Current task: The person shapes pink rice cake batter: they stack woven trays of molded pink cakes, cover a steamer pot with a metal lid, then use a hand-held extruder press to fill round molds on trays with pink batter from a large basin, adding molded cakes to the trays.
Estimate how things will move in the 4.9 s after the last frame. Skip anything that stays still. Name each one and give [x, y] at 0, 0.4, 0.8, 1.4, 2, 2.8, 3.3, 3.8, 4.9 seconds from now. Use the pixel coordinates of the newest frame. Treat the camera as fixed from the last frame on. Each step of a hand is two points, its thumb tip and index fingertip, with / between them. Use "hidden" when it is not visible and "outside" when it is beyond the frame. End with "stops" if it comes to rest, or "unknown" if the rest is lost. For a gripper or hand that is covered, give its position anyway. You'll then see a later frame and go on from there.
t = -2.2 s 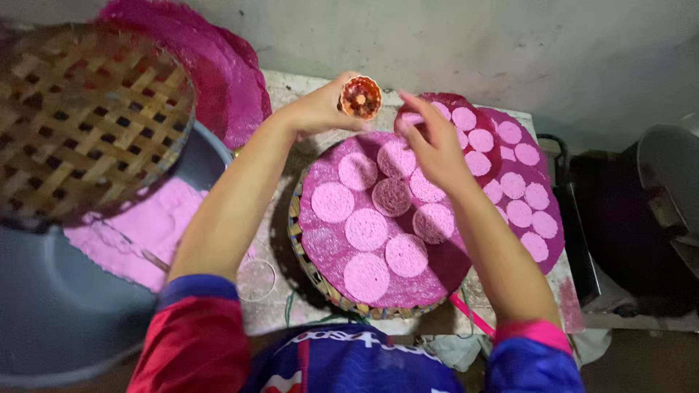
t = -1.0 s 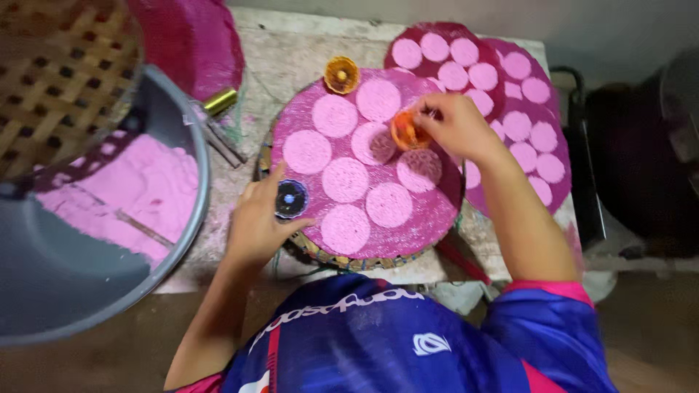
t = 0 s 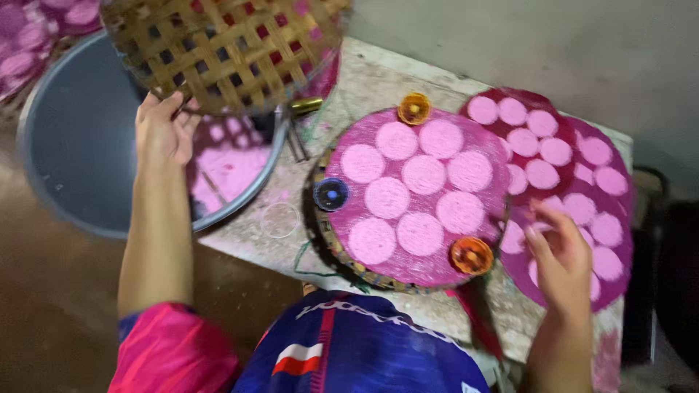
round woven bamboo tray: [227, 38] [418, 168] [390, 183] [364, 192] [316, 172] [316, 172] [316, 172] [316, 172] hidden
red mesh sheet with pink cakes: [522, 140] [522, 140] [522, 140] [522, 140] [534, 149] [523, 150] [616, 122] [461, 138] [419, 190]
magenta mesh sheet with pink cakes: [579, 240] [579, 240] [579, 240] [579, 240] [579, 240] [579, 240] [579, 240] [579, 240] [581, 259]
left hand: [179, 87]/[175, 75] [316, 171]/[317, 145] [303, 188]/[300, 169] [426, 161]/[433, 135] [517, 117]/[511, 111] [477, 129]/[469, 123] [586, 47]/[573, 40] unknown
right hand: [529, 228]/[536, 202] [542, 202]/[555, 178] [504, 216]/[513, 193] [566, 251]/[563, 241] [589, 181]/[593, 187] [576, 166]/[579, 168] outside [588, 111]/[597, 112] [625, 278]/[646, 276]

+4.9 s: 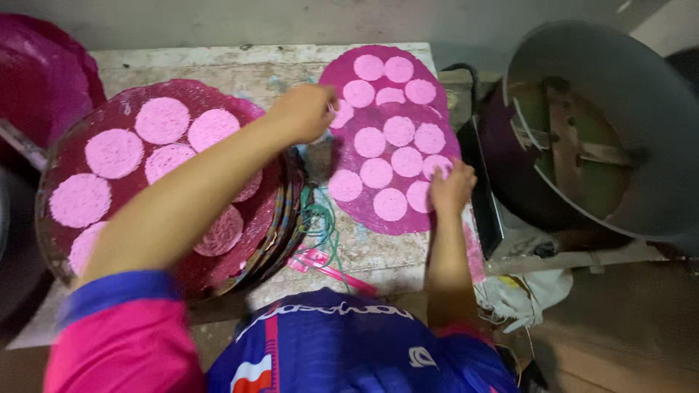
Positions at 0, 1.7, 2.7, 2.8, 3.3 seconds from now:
magenta mesh sheet with pink cakes: [391, 167] [193, 117] [181, 184] stops
green lifting cord: [321, 224] [321, 224] [321, 224] [321, 232] [333, 216]
left hand: [334, 114]/[334, 106] outside [155, 305]/[143, 289] [167, 310]/[158, 310] [120, 310]/[112, 310]
right hand: [435, 166]/[449, 156] [273, 44]/[269, 45] [306, 215]/[301, 187] [300, 227]/[301, 199] [337, 217]/[353, 224]

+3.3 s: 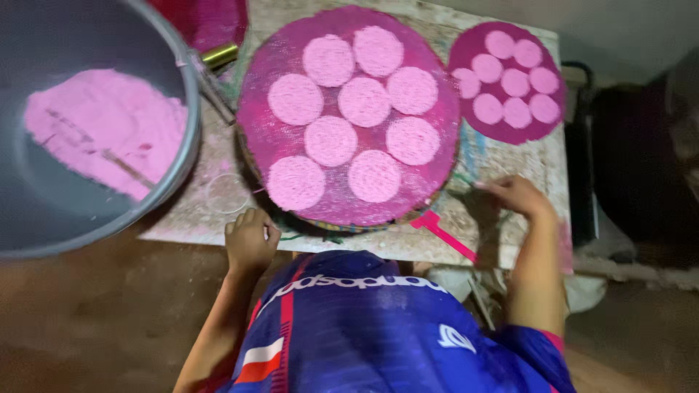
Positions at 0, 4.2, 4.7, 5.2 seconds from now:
stack of woven trays with pink cakes: [347, 222] outside [678, 197] [596, 187]
magenta mesh sheet with pink cakes: [347, 117] outside outside outside
green lifting cord: [461, 183] outside outside outside
left hand: [273, 225]/[266, 224] outside outside [587, 78]/[571, 77]

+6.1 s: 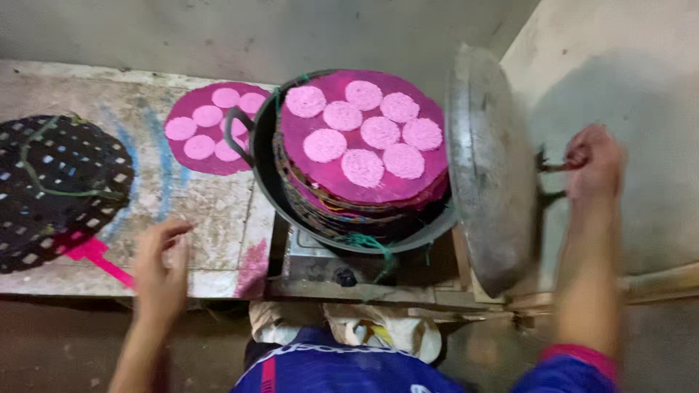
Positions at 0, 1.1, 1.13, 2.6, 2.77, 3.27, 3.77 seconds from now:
metal pot lid: [494, 169] [366, 161] [367, 161] [401, 151] stops
left hand: [190, 241]/[187, 224] [280, 224]/[282, 201] [280, 223]/[282, 199] [183, 265]/[186, 247] [157, 267]/[157, 249] [111, 282]/[108, 265] outside
right hand: [591, 125]/[584, 149] [360, 67]/[389, 84] [360, 66]/[389, 83] [262, 271]/[268, 259] [215, 286]/[219, 269] [90, 309]/[96, 273] outside

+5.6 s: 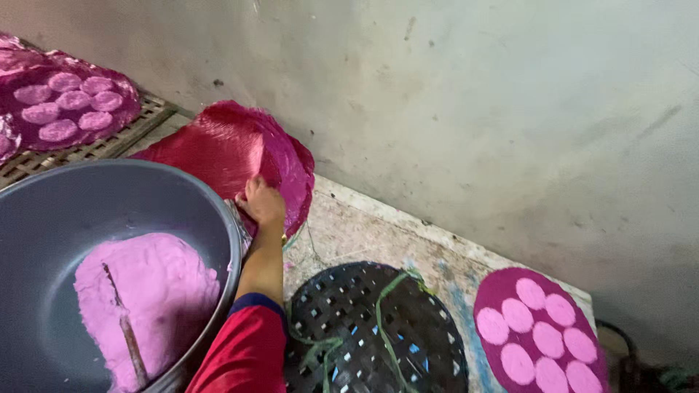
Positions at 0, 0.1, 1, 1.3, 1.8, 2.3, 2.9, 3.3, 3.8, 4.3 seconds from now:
black woven tray: [374, 333] [374, 333] [368, 379] [372, 361] stops
empty dark red mesh sheet: [208, 153] [231, 155] [371, 372] [375, 355] stops
white ring mold: [210, 387] [210, 387] [210, 387] [210, 387] [210, 387] [235, 391] [339, 378] [338, 375] stops
gray basin of pink batter: [109, 282] [109, 282] [109, 282] [109, 282] [109, 282] [109, 282] [109, 282] [88, 283] [29, 332] [109, 313]
hand-held extruder press: [256, 258] [256, 258] [256, 258] [256, 258] [256, 258] [256, 258] [256, 258] [249, 259] [238, 260] [271, 220]
left hand: [271, 177]/[256, 160] [295, 187]/[292, 170] outside/[276, 378] [321, 390]/[311, 363] outside outside outside outside outside outside

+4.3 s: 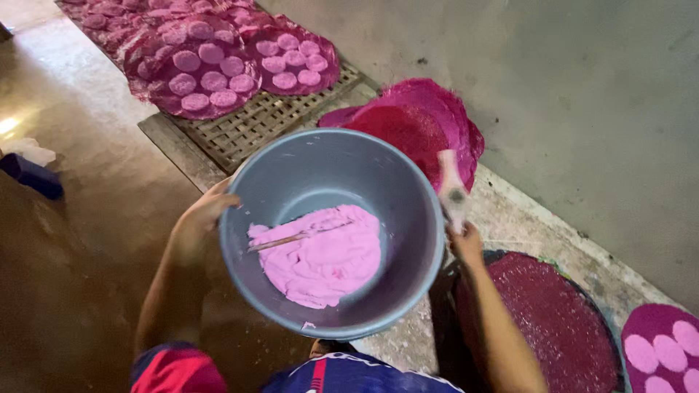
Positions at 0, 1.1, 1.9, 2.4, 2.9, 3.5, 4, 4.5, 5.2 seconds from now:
gray basin of pink batter: [332, 231] [361, 237] stops
hand-held extruder press: [453, 196] outside [491, 372] [443, 329] [241, 198] [266, 229] [275, 188] [274, 186] [303, 202]
batter-coated knife: [297, 237] [297, 237] [297, 237] [297, 237] [310, 226] [354, 271] [340, 245] [325, 277] [344, 229]
left hand: [250, 199]/[251, 170] outside outside [437, 377]/[440, 350] [259, 224]/[257, 214] [288, 256]/[287, 246] [288, 215]/[273, 190] [289, 212]/[273, 189] [313, 216]/[302, 175]
right hand: [442, 214]/[451, 215] outside outside outside [335, 248]/[330, 237] [382, 280]/[375, 286] [376, 274]/[369, 256] [355, 315]/[338, 285] [411, 258]/[398, 267]

